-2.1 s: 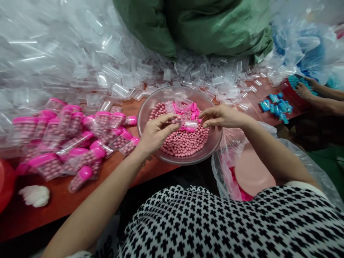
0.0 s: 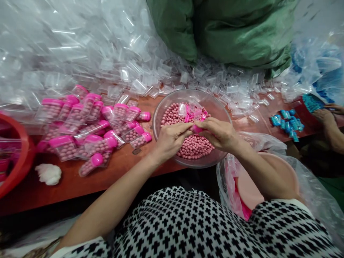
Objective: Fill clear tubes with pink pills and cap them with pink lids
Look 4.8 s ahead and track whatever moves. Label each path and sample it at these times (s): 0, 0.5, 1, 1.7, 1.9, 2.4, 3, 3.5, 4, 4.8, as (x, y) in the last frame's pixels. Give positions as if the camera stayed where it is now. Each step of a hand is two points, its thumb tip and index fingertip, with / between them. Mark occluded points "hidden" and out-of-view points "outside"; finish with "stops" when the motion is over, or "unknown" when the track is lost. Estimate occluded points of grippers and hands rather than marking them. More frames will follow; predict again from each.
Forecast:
clear tube of pink pills: (191, 130) (181, 124) (187, 131) (150, 108) (122, 103) (119, 99) stops
pink tube lid: (196, 128) (187, 119) (192, 127) (154, 98) (125, 94) (127, 98) stops
clear plastic tube: (183, 110) (183, 110) (183, 110) (183, 110) (183, 110) (185, 111) (173, 125) (188, 117) (187, 118) (181, 113)
right hand: (200, 132)/(192, 129) (195, 126)/(192, 116) (206, 127)/(191, 123) (195, 109)/(192, 105) (190, 114)/(184, 113) (185, 110)/(182, 106) (174, 132)/(173, 128) (192, 125)/(189, 109) (201, 119)/(202, 117) (190, 124)/(192, 125)

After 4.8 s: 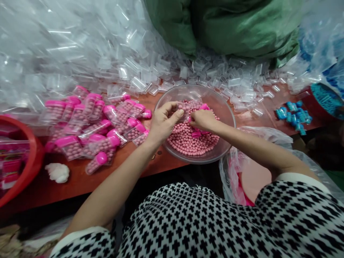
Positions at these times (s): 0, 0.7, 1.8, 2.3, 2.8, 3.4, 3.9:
clear plastic tube: (180, 110) (181, 110) (184, 121) (184, 119) (182, 121) (186, 122) (182, 122)
left hand: (189, 111)/(183, 106) (188, 110)/(185, 108) (188, 122)/(193, 117) (187, 120)/(191, 117) (186, 122)/(192, 117) (188, 123)/(194, 118) (186, 123)/(192, 122)
right hand: (191, 121)/(193, 121) (187, 118)/(182, 105) (190, 124)/(191, 124) (189, 122)/(189, 120) (189, 123)/(191, 123) (193, 125)/(194, 122) (187, 125)/(185, 122)

